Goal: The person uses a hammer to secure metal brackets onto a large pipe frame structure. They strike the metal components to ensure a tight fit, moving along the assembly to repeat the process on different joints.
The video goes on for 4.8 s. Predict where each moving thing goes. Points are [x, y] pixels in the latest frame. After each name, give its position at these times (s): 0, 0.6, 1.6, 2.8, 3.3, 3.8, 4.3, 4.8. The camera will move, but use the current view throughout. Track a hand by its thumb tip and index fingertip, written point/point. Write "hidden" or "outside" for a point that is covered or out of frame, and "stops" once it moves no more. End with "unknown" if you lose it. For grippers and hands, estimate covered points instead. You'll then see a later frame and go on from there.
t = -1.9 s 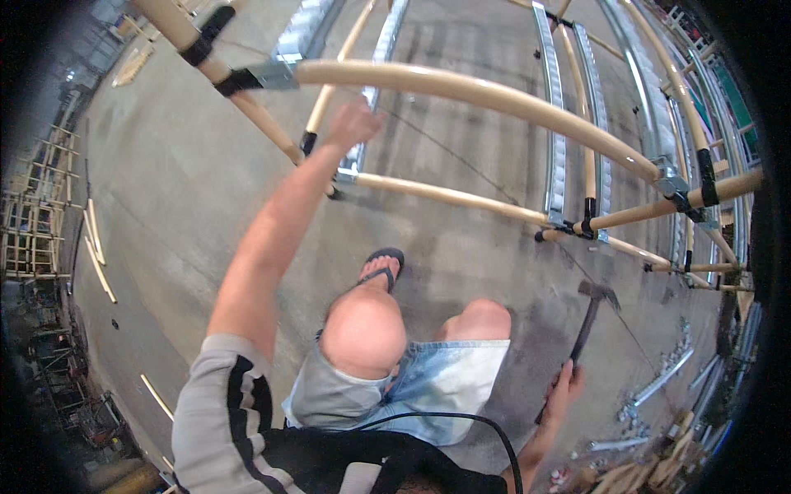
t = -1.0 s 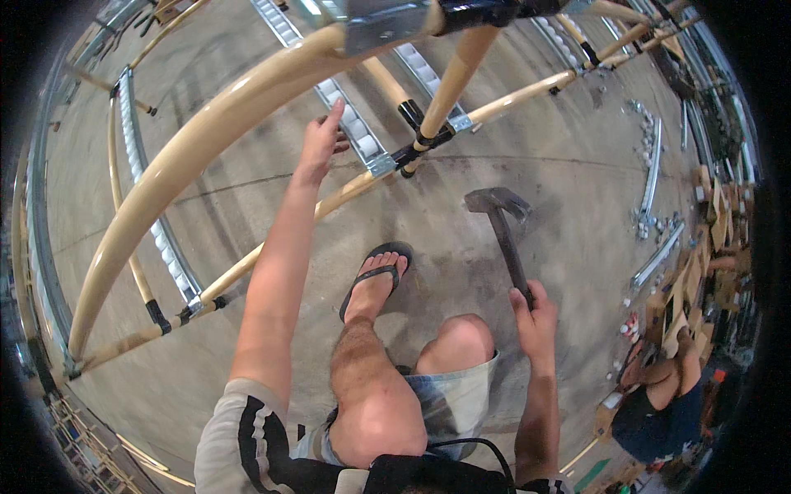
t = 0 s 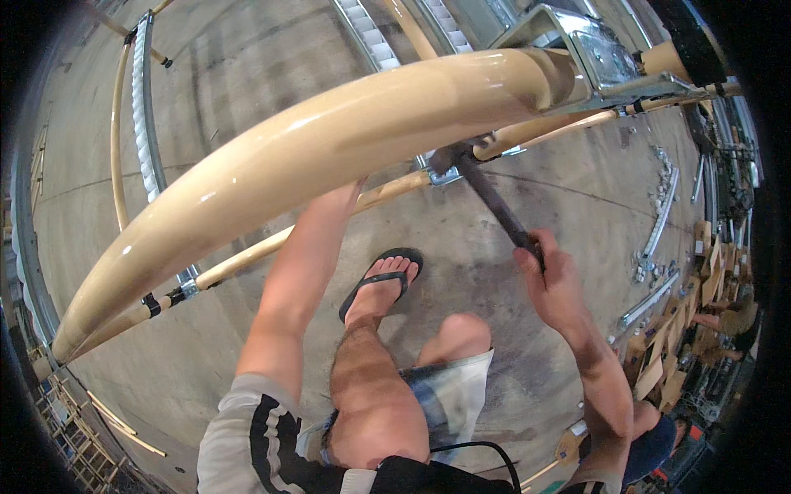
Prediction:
dark claw hammer: [488, 195] [478, 207] [486, 210] [453, 238] [467, 254] [454, 229] [467, 238] [473, 202]
left hand: [419, 107]/[413, 111] [396, 115]/[392, 122] [409, 107]/[394, 111] [402, 103]/[401, 108] [399, 101]/[397, 103] [392, 97]/[387, 97] [394, 103]/[387, 90] [397, 106]/[394, 101]
right hand: [516, 250]/[526, 239] [510, 260]/[517, 251] [501, 272]/[507, 266] [471, 284]/[483, 273] [480, 298]/[492, 290] [473, 280]/[485, 271] [479, 285]/[490, 278] [495, 252]/[504, 246]

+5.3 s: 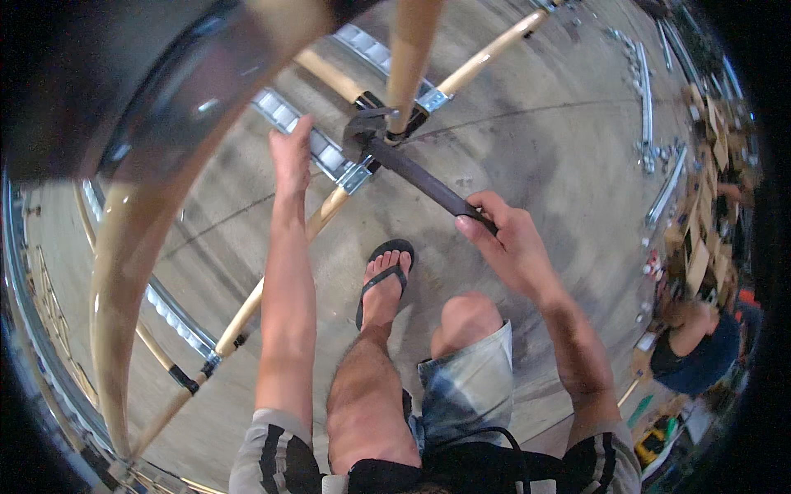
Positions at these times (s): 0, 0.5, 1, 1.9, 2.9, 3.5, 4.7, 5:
dark claw hammer: [418, 175] [409, 177] [392, 173] [399, 189] [407, 204] [443, 205] [408, 206] [391, 205]
right hand: [461, 221]/[471, 209] [454, 223]/[463, 211] [443, 210]/[457, 202] [444, 213]/[452, 197] [456, 238]/[464, 226] [453, 246]/[442, 259] [450, 260]/[455, 246] [430, 244]/[438, 235]

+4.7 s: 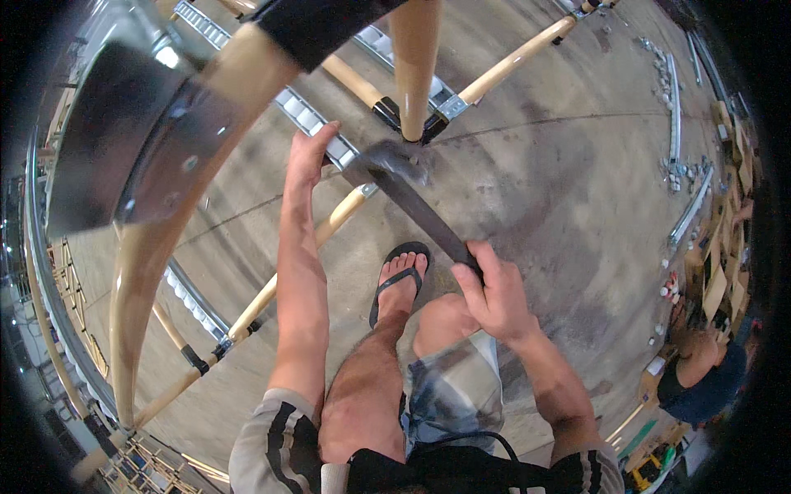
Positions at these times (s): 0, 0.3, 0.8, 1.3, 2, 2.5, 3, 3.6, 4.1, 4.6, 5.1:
dark claw hammer: [420, 212] [405, 210] [415, 185] [408, 199] [409, 209] [416, 194] [425, 205] [584, 228] [442, 94] outside hidden
left hand: [334, 122]/[333, 127] [338, 119]/[334, 121] [338, 125]/[336, 125] [338, 126]/[336, 129] [336, 125]/[334, 130] [337, 125]/[335, 128] [339, 125]/[334, 133] [37, 178]/[84, 163] outside/[212, 26] outside/[225, 0] [206, 6]/[236, 9]
right hand: [457, 269]/[464, 254] [440, 251]/[450, 242] [445, 242]/[455, 226] [442, 245]/[458, 239] [441, 249]/[459, 239] [448, 237]/[462, 225] [459, 252]/[472, 240] [599, 327]/[597, 317] [683, 357]/[691, 270] unknown

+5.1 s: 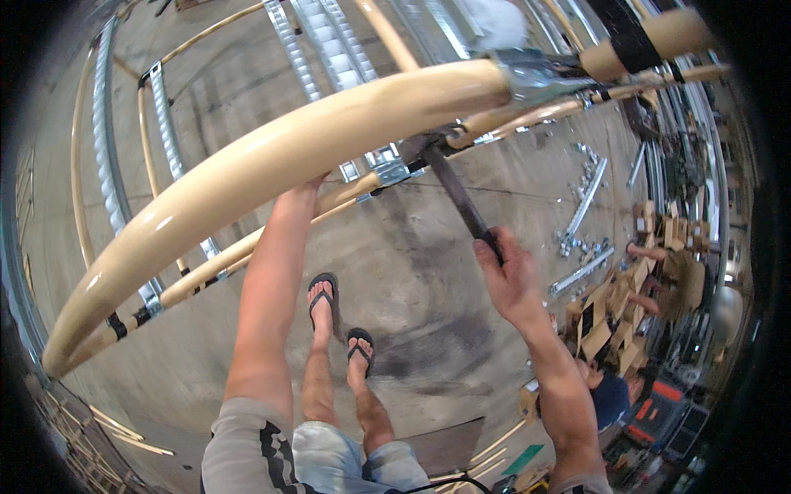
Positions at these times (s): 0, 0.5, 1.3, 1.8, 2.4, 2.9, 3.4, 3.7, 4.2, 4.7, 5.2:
dark claw hammer: [456, 191] [454, 194] [415, 214] [411, 216] [412, 217] [402, 213] [414, 217] [415, 210] [415, 212] [426, 224] [529, 339]
left hand: [377, 125]/[372, 115] [358, 124]/[348, 114] [361, 125]/[352, 115] [359, 125]/[349, 113] [358, 126]/[348, 116] [356, 126]/[346, 116] [356, 128]/[345, 118] [358, 128]/[347, 118] [356, 131]/[343, 121] [361, 131]/[346, 125] [416, 263]/[401, 244]
right hand: [479, 243]/[491, 244] [477, 250]/[485, 247] [439, 265]/[454, 264] [433, 270]/[447, 261] [436, 271]/[451, 264] [430, 269]/[448, 265] [428, 269]/[447, 266] [429, 264]/[447, 262] [429, 262]/[443, 262] [441, 278]/[451, 277] [530, 380]/[527, 381]

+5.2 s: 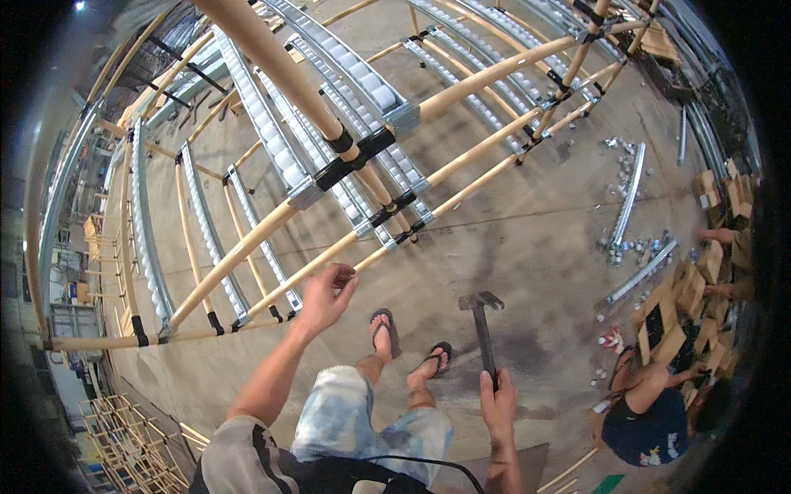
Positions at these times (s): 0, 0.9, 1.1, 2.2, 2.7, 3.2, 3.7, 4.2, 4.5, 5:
dark claw hammer: [484, 336] [464, 80] [444, 76] [461, 103] [461, 105] [471, 124] [524, 115] [517, 123] [513, 127] [507, 133]
left hand: [352, 275]/[347, 267] [330, 53]/[321, 65] [337, 60]/[320, 74] [360, 65]/[323, 76] [354, 67]/[311, 78] [360, 65]/[321, 75] [366, 67]/[326, 77] [368, 71]/[327, 83] [370, 73]/[331, 82] [366, 68]/[327, 78]
right hand: [485, 373]/[491, 376] [522, 117]/[535, 129] [502, 106]/[516, 110] [507, 105]/[518, 109] [497, 116]/[500, 106] [510, 130]/[508, 117] [513, 125]/[511, 117] [544, 153]/[522, 140] [537, 145]/[518, 134] [516, 138]/[513, 128]

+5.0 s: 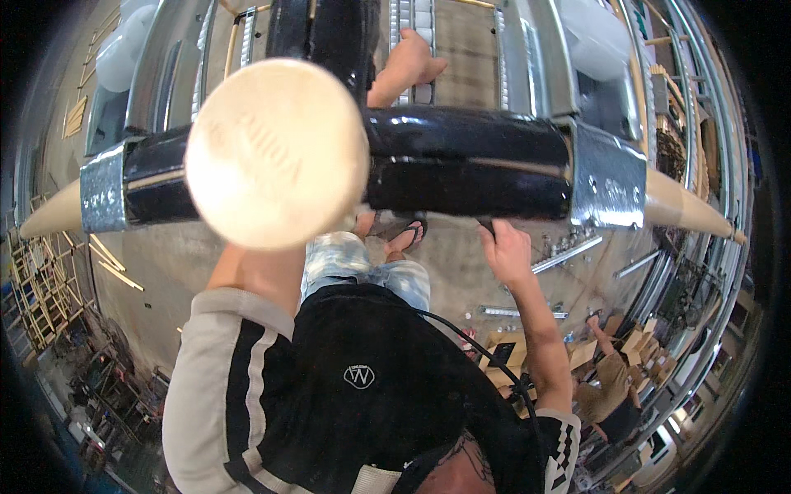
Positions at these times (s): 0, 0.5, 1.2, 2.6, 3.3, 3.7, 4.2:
dark claw hammer: [483, 224] [506, 249] [455, 245] [414, 192] [422, 212] [429, 213] [423, 209]
left hand: [441, 66]/[403, 40] [427, 49]/[404, 23] [370, 215]/[369, 202] [405, 111]/[391, 105] [405, 107]/[388, 106] [403, 104]/[388, 101] [406, 107]/[382, 101]
right hand: [484, 234]/[490, 222] [490, 287]/[498, 283] [450, 277]/[453, 280] [417, 217]/[423, 220] [418, 240]/[415, 245] stops

